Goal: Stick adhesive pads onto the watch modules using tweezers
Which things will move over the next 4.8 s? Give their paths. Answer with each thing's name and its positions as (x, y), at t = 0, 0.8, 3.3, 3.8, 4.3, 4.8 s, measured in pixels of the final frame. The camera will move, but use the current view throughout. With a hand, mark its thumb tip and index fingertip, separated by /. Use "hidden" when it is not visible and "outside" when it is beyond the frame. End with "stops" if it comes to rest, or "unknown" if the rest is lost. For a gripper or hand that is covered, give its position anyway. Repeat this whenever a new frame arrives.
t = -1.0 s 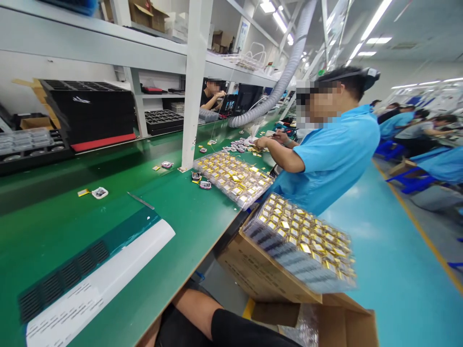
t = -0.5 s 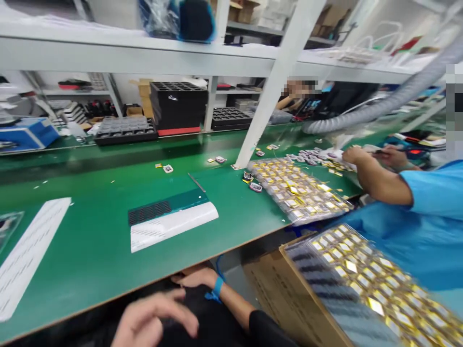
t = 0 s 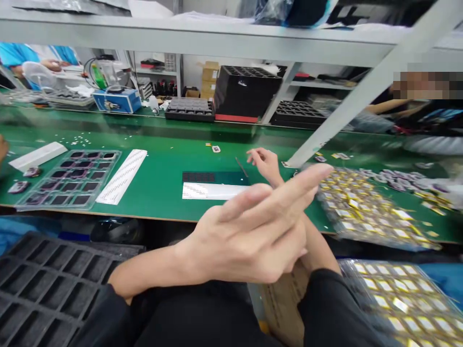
metal tweezers: (242, 168) (242, 168) hidden hidden (217, 161) (208, 165)
small white-rimmed watch module: (216, 148) (216, 148) hidden hidden (207, 167) (200, 168)
left hand: (294, 248)/(302, 236) (290, 205)/(294, 191) unknown
right hand: (260, 149)/(244, 158) (243, 150)/(243, 151) unknown

